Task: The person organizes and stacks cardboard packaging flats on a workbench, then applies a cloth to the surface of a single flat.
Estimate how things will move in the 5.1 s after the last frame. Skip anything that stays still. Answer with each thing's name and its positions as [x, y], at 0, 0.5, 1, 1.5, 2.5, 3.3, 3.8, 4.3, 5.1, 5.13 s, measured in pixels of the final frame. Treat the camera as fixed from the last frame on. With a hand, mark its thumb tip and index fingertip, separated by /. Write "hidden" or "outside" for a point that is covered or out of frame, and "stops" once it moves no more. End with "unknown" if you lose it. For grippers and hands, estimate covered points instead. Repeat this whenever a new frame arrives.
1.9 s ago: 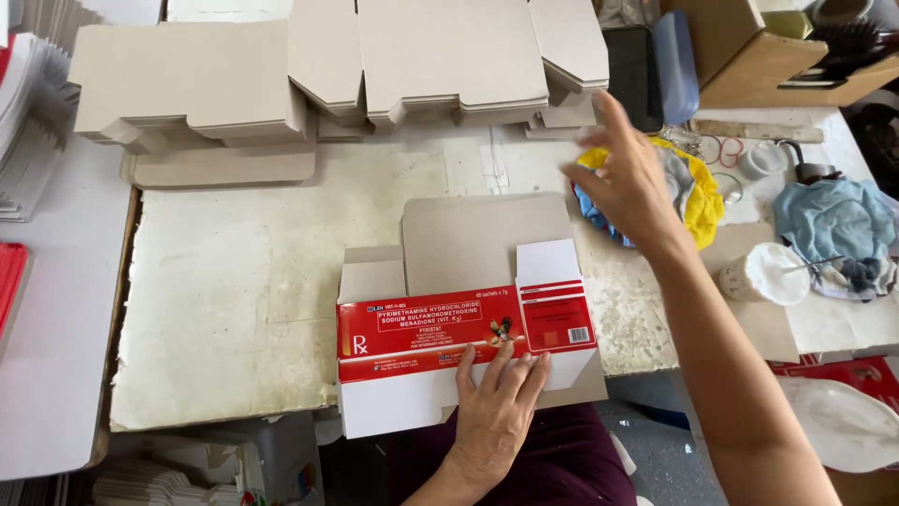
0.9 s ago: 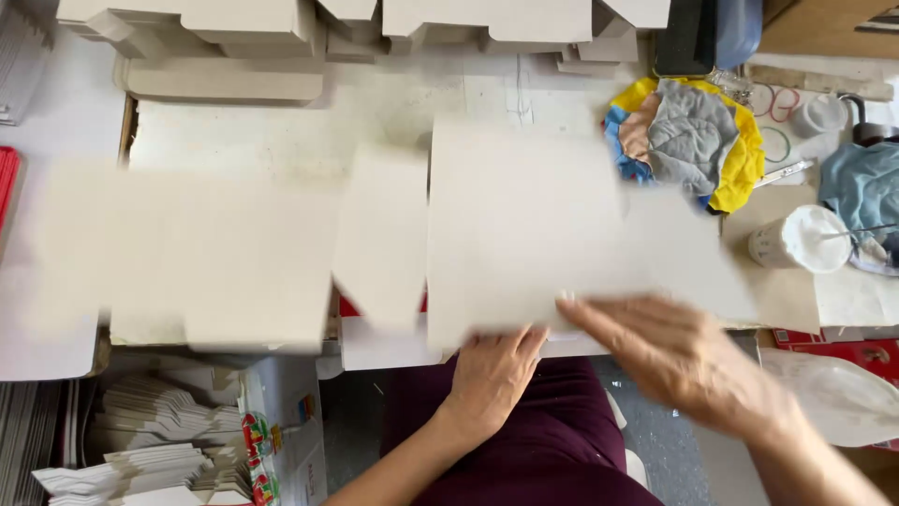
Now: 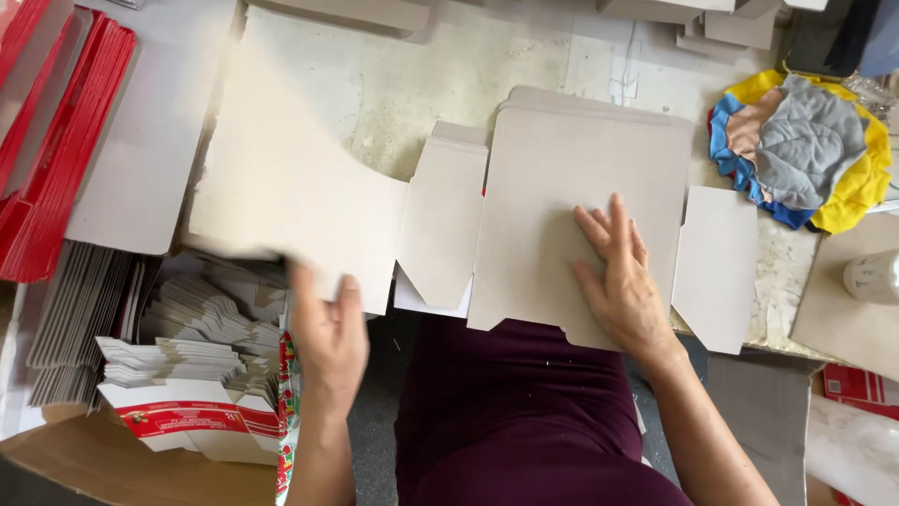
red and white carton flat with grey back: [520, 225] [561, 220] [559, 218] [574, 210] [563, 217] [567, 220] [570, 223] [577, 223] [565, 222] [565, 224]
left hand: [354, 285]/[308, 232] [493, 238]/[483, 182] [509, 246]/[472, 175] [579, 237]/[578, 192] [580, 244]/[586, 204] [584, 245]/[585, 209] [576, 246]/[581, 209] [581, 249]/[587, 213] [575, 247]/[579, 209] [575, 247]/[578, 209]
right hand: [573, 266]/[623, 198] [598, 254]/[651, 174] [592, 255]/[632, 178] [607, 253]/[647, 182] [670, 254]/[633, 237] [672, 315]/[616, 292] [770, 335]/[732, 308] outside [660, 298]/[636, 268] [657, 298]/[631, 268]

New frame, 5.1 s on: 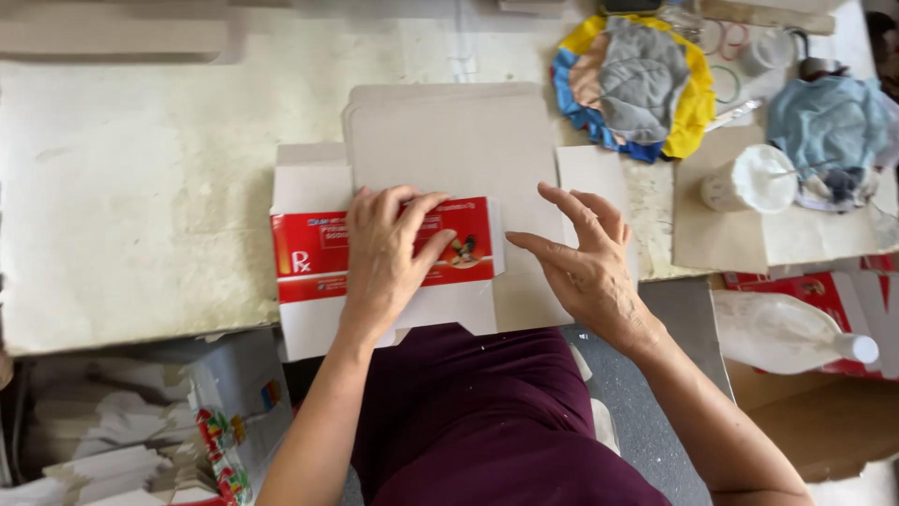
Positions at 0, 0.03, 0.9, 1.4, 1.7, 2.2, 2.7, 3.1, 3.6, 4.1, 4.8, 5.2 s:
red and white carton flat with grey back: [428, 218] [429, 220] [424, 219] [428, 221] [430, 221] [427, 223] [433, 226] [443, 226] [415, 226] [410, 223] stops
right hand: [546, 260]/[512, 241] [543, 260]/[507, 241] [544, 263]/[497, 256] [540, 214]/[492, 214] [537, 219]/[493, 220] [555, 209]/[508, 174] [639, 282]/[661, 236] [603, 301]/[696, 244] [522, 325]/[522, 248] [518, 317]/[501, 265] [480, 201]/[485, 133] [474, 211]/[468, 149]

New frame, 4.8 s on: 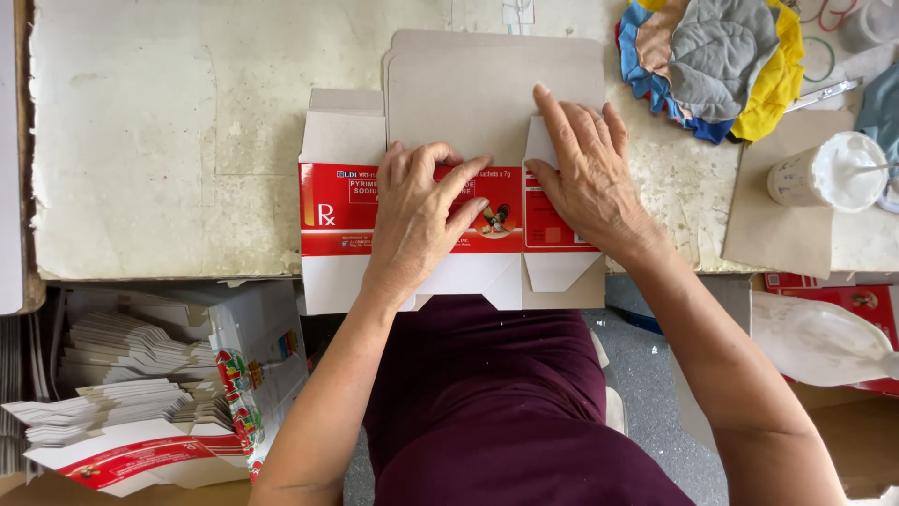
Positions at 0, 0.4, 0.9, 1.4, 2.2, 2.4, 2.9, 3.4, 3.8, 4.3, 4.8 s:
red and white carton flat with grey back: [455, 183] [454, 178] [455, 187] [452, 182] [453, 178] [454, 179] [452, 175] [452, 171] [451, 178] [466, 161] [466, 161]
light blue cloth pad: [882, 124] [882, 124] [882, 124] [882, 124] [882, 124] [882, 124] [882, 124] [882, 124] [882, 124] [882, 124] outside
left hand: [486, 204]/[490, 162] [488, 206]/[489, 164] [506, 255]/[498, 221] [514, 318]/[500, 230] [439, 250]/[380, 165] [433, 232]/[349, 154] [512, 318]/[500, 242] [517, 315]/[503, 228] [513, 309]/[545, 246] [495, 268]/[551, 249] [502, 291]/[550, 240]
right hand: [535, 162]/[555, 84] [527, 173]/[533, 101] [526, 178]/[539, 105] [522, 181]/[537, 104] [515, 201]/[544, 112] [521, 187]/[546, 111] [517, 180]/[546, 105] [527, 174]/[535, 109] [503, 238]/[563, 112] [814, 145]/outside outside

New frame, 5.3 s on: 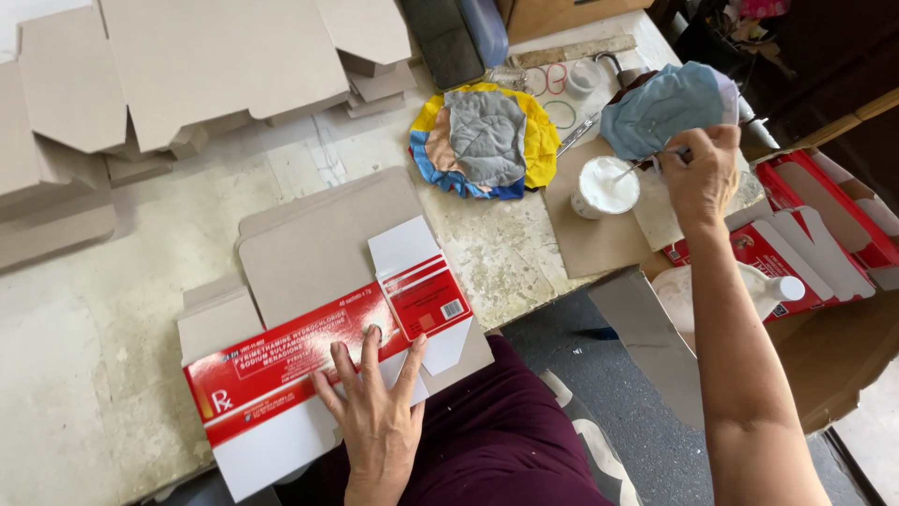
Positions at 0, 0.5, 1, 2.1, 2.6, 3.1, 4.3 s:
light blue cloth pad: [670, 112] [665, 108] [650, 112] [236, 289] [258, 220] [260, 218] [259, 226]
left hand: [426, 408]/[421, 337] [425, 404]/[419, 336] [428, 399]/[415, 333] [345, 377]/[299, 330] [232, 247]/[185, 212] [224, 228]/[223, 210] [226, 228]/[216, 213]
right hand: [663, 156]/[673, 150] [657, 155]/[663, 145] [651, 156]/[688, 138] [274, 268]/[265, 236] [282, 248]/[250, 234] [270, 225]/[250, 221] [268, 245]/[258, 224]

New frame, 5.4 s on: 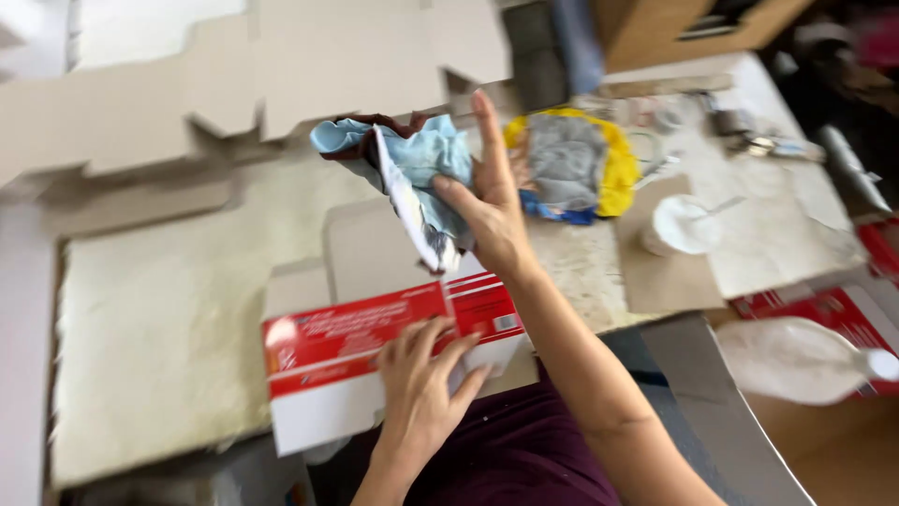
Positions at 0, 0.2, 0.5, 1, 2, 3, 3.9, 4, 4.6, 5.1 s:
red and white carton flat with grey back: [309, 63] [309, 63] [309, 63] [278, 53] [410, 305] [435, 292] [422, 298] [407, 295] [416, 284] [423, 296]
light blue cloth pad: [414, 176] [787, 112] [742, 173] stops
left hand: [488, 372]/[476, 341] [500, 421]/[470, 336] [455, 399]/[457, 335] [465, 390]/[458, 325] [452, 420]/[435, 404] [341, 334]/[285, 304] [367, 322]/[337, 282] [402, 316]/[382, 277] [428, 320]/[400, 279] [428, 325]/[390, 276]
right hand: [449, 183]/[507, 74] [778, 140]/outside [791, 199]/outside [364, 121]/outside [428, 330]/[424, 257] [450, 287]/[445, 217] [434, 303]/[415, 244] [432, 301]/[419, 240] [725, 245]/[684, 221] [481, 296]/[462, 283]

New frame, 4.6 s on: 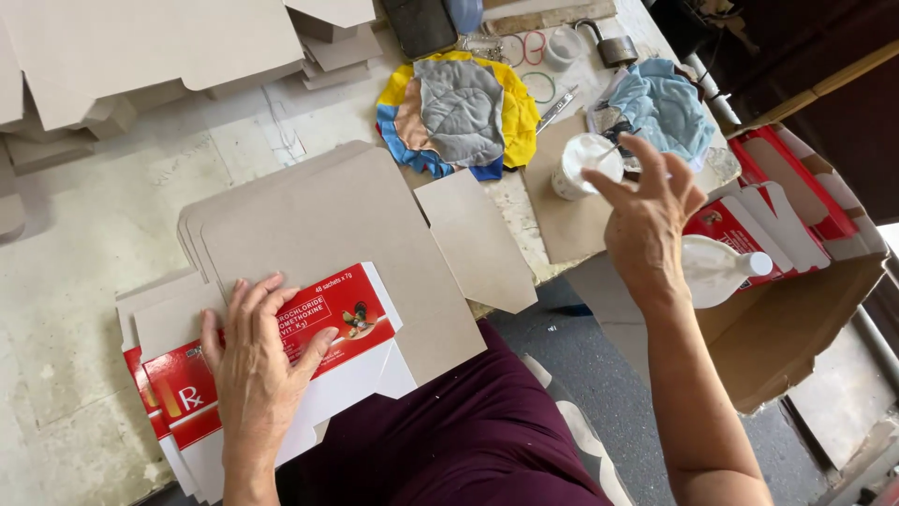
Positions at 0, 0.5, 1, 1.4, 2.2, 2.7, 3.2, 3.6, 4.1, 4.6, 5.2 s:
red and white carton flat with grey back: [316, 288] [306, 311] [299, 313] [297, 314] [300, 314] [298, 322] [301, 297] [299, 323] stops
left hand: [335, 333]/[292, 293] [337, 337]/[278, 292] [327, 336]/[272, 298] [326, 338]/[271, 299] [328, 338]/[272, 300] [325, 344]/[272, 302] [328, 338]/[283, 294] [328, 345]/[274, 304] [334, 342]/[284, 300] [334, 344]/[287, 304] [334, 346]/[288, 306]
right hand: [620, 203]/[582, 183] [390, 297]/[365, 287] [410, 310]/[375, 319] [401, 294]/[364, 309] [426, 295]/[379, 317] [512, 260]/[530, 195] [697, 102]/[760, 29] [633, 200]/[679, 145] [482, 302]/[548, 213] [424, 371]/[388, 314] [419, 375]/[382, 312]

